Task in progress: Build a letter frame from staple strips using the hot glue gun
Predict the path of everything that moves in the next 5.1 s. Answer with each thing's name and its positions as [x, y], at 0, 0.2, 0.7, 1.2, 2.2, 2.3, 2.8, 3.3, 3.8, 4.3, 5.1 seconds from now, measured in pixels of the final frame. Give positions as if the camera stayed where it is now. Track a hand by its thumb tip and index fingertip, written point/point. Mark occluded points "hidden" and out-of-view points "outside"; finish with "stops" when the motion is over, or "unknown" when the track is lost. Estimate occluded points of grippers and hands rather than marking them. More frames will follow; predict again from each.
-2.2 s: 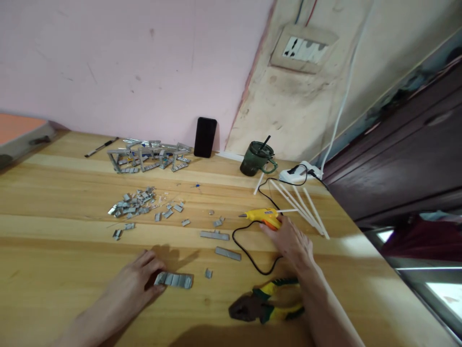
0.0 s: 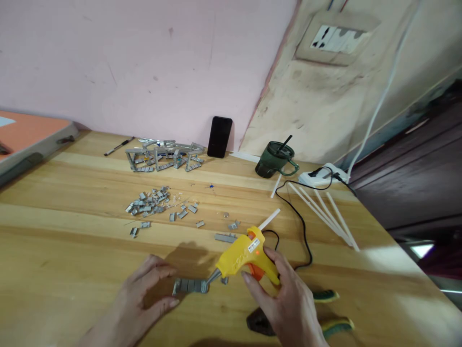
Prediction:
yellow hot glue gun: [247, 254] [240, 261] [241, 270] [244, 271] [240, 272] [239, 272] [242, 274] [244, 280] [248, 286] [253, 295] [256, 301]
left hand: [175, 292]/[177, 277] [174, 298]/[179, 282] [177, 293]/[181, 282] [177, 295]/[183, 285] [178, 294]/[181, 288] [178, 293]/[182, 288] [177, 293]/[182, 289] [177, 294]/[182, 290] [178, 294]/[180, 289] [180, 294]/[180, 292] [184, 296]/[180, 295]
right hand: [249, 268]/[259, 251] [242, 276]/[253, 259] [234, 286]/[253, 268] [237, 290]/[256, 272] [237, 288]/[253, 272] [236, 286]/[252, 271] [238, 290]/[255, 276] [238, 290]/[258, 280] [241, 290]/[262, 288] [242, 295]/[257, 291] [244, 295]/[257, 291]

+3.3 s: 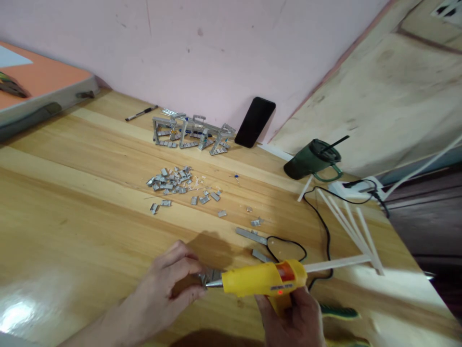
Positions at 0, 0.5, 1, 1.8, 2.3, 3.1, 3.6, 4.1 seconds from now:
yellow hot glue gun: [265, 280] [270, 287] [275, 297] [283, 307] [283, 307] [285, 310] [284, 314] [282, 311]
left hand: [201, 282]/[207, 280] [201, 283]/[206, 279] [204, 283]/[205, 282] [210, 287]/[206, 286] stops
right hand: [260, 289]/[279, 283] [263, 290]/[285, 292] [262, 295]/[281, 295] [268, 296]/[284, 296] stops

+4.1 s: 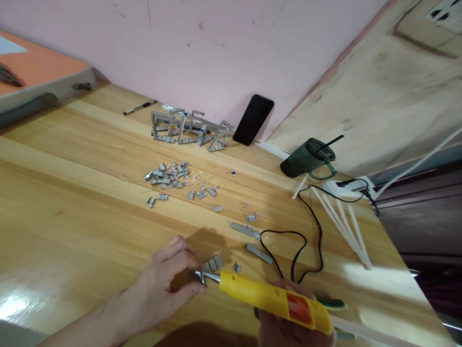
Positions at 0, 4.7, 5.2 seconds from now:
yellow hot glue gun: [273, 300] hidden [284, 314]

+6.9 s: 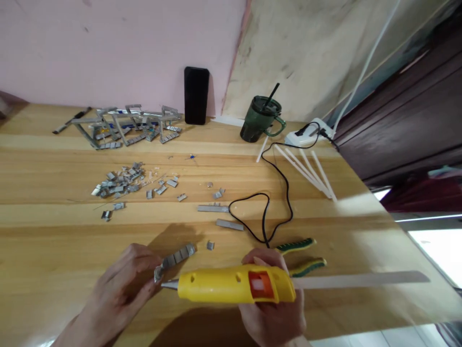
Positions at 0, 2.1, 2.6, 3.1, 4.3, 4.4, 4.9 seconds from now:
yellow hot glue gun: [232, 286] hidden hidden [246, 278] [239, 268] [240, 269] [239, 264]
left hand: [155, 277]/[162, 266] [165, 272]/[170, 263] stops

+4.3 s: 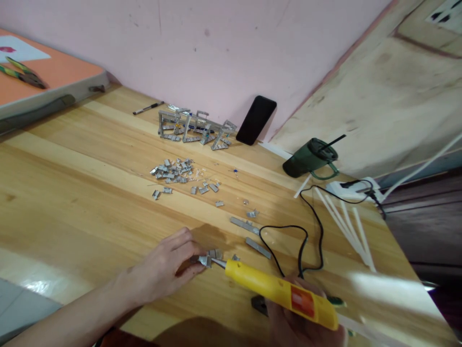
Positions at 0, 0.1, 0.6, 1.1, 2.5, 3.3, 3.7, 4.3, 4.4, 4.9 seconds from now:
yellow hot glue gun: [279, 292] [280, 293] [276, 288] [316, 247] [297, 223] stops
short staple strip: [258, 248] [258, 248] [258, 248] [258, 248] [249, 247] [223, 263] stops
right hand: [270, 282]/[281, 286] [272, 284]/[281, 287] [271, 279]/[282, 282] [307, 253]/[314, 255] [248, 251]/[245, 249] [233, 265]/[222, 259] [232, 269]/[222, 261] [231, 267]/[220, 258] stops

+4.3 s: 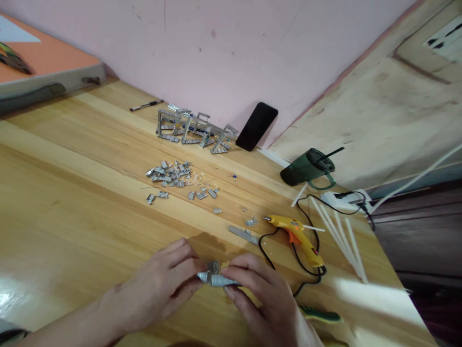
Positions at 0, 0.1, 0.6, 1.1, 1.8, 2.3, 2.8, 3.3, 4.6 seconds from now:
left hand: [201, 276]/[208, 278] [201, 276]/[208, 278] [201, 281]/[208, 272] [205, 282]/[215, 275] stops

